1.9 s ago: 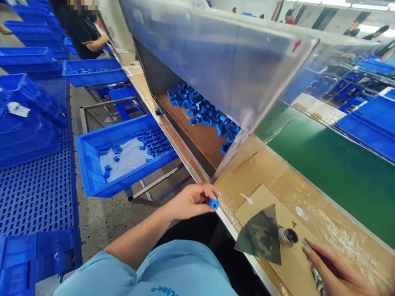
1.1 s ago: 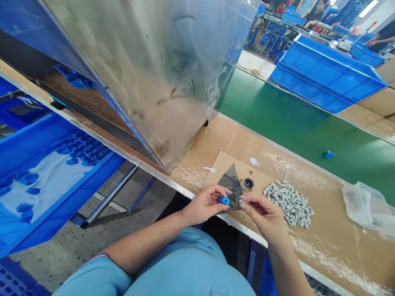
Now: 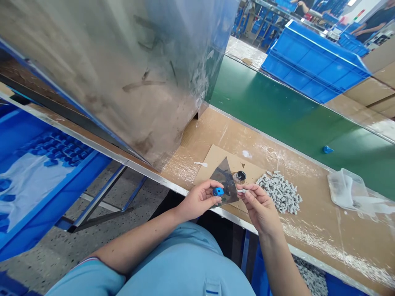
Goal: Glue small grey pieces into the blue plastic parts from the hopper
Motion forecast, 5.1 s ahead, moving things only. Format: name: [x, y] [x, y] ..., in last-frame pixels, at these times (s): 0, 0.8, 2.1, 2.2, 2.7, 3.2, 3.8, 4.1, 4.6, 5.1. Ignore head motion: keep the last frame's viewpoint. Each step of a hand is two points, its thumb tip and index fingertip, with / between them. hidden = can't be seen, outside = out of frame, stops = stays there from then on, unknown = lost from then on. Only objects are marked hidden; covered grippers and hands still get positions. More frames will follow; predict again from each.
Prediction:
blue plastic part: [218, 192] [221, 195] [222, 201] [221, 201] [217, 194] [216, 193] [218, 191] [220, 190] [222, 191] [223, 197]
small grey piece: [241, 192] [238, 194] [231, 204] [231, 204] [244, 196] [245, 177] [249, 177] [238, 190] [231, 193] [232, 197]
left hand: [224, 200]/[222, 189] [225, 200]/[228, 192] [222, 204]/[229, 197] [222, 205]/[227, 198] [219, 199]/[222, 194] [217, 197]/[220, 193] [220, 195]/[223, 190] [224, 196]/[226, 187] [225, 197]/[227, 187] [224, 201]/[228, 194]
right hand: [247, 192]/[244, 188] [240, 196]/[235, 189] [236, 207]/[231, 205] [236, 208]/[231, 204] [248, 197]/[244, 196] [251, 176]/[248, 179] [252, 177]/[251, 179] [245, 190]/[242, 189] [236, 194]/[233, 194] [236, 200]/[231, 198]

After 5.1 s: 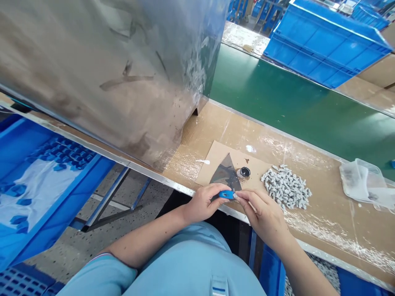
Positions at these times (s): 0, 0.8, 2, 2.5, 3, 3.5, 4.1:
blue plastic part: [226, 195] [226, 208] [230, 216] [230, 214] [232, 217] [236, 214] [234, 209]
small grey piece: [236, 196] [233, 209] hidden [234, 214] [234, 218] [235, 212] hidden
left hand: [227, 199]/[232, 192] [227, 211]/[223, 210] [227, 224]/[226, 216] [227, 220]/[227, 214] [226, 223]/[224, 218] [232, 211]/[229, 219] [228, 212]/[232, 203]
right hand: [240, 198]/[235, 197] [234, 211]/[231, 213] [235, 216]/[234, 228] [236, 216]/[234, 225] [236, 221]/[233, 231] [237, 210]/[236, 225] [240, 216]/[234, 211]

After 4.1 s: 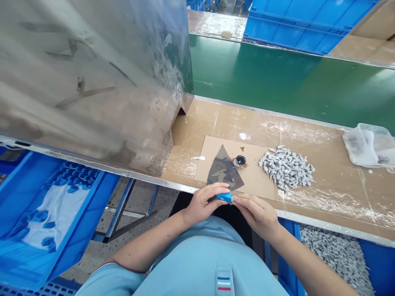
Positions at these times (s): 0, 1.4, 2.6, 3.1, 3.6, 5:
blue plastic part: [225, 197] [284, 119] stops
blue plastic part: hidden hidden hidden hidden [134, 206] [212, 184]
left hand: [226, 202]/[230, 193] [210, 171]/[213, 167] [108, 128]/[110, 117] [114, 119]/[113, 110] [126, 216]/[137, 201] [217, 191]/[218, 181]
right hand: [238, 204]/[231, 200] [284, 98]/[282, 100] unknown

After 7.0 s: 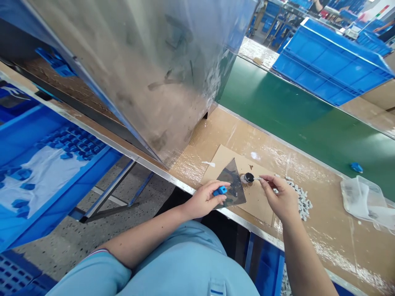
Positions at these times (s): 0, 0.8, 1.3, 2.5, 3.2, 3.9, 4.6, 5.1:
blue plastic part: [220, 191] [225, 192] [226, 194] [228, 203] [227, 213] [229, 222] [226, 215] [227, 217]
small grey piece: [257, 178] [257, 182] [237, 197] [236, 203] [235, 215] [237, 224] hidden hidden
left hand: [227, 199]/[229, 186] [226, 191]/[230, 184] [230, 200]/[232, 192] [230, 207]/[234, 201] [229, 218]/[226, 215] [229, 230]/[226, 221] [230, 217]/[223, 220] [227, 224]/[225, 220]
right hand: [261, 178]/[258, 178] [261, 181]/[258, 183] [244, 199]/[239, 196] [240, 205]/[237, 207] [238, 217]/[230, 218] [239, 225]/[232, 232] [237, 219]/[237, 232] [238, 218]/[239, 233]

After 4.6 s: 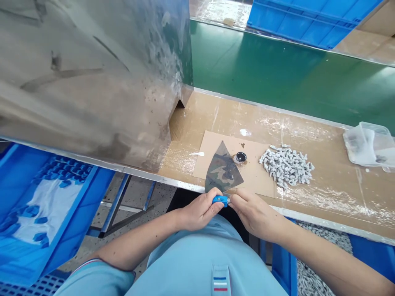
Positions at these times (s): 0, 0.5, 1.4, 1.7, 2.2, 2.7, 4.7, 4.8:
blue plastic part: [221, 201] [222, 202] [223, 199] [224, 199] [258, 187] [301, 97] hidden hidden
blue plastic part: hidden hidden hidden hidden hidden hidden [124, 189] [157, 187]
left hand: [224, 203]/[219, 207] [223, 209]/[223, 205] [225, 204]/[225, 199] [226, 203]/[226, 202] [231, 194]/[233, 183] [212, 168]/[214, 167] [123, 192]/[125, 179] [159, 196]/[163, 179]
right hand: [232, 203]/[235, 215] [230, 202]/[237, 216] [235, 198]/[231, 198] [233, 197]/[232, 202] [250, 188]/[243, 182] [297, 92]/[293, 96] unknown

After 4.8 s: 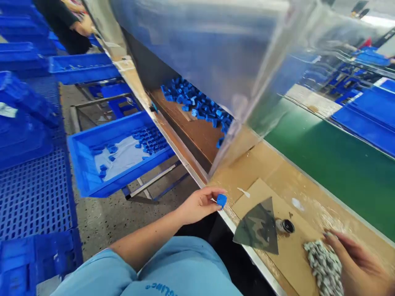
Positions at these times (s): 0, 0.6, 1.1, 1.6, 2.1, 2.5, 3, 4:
blue plastic part: [222, 201] [259, 226] [261, 230] [260, 223] [258, 221] [257, 221] [256, 223] [259, 230]
small grey piece: hidden [309, 244] [310, 244] [306, 240] [305, 242] [303, 239] [294, 229] [279, 239]
left hand: [225, 209]/[225, 197] [266, 227]/[259, 221] [270, 241]/[259, 229] [268, 227]/[257, 223] [265, 219]/[263, 223] [264, 231]/[264, 224] [261, 231]/[264, 225] [264, 241]/[269, 234]

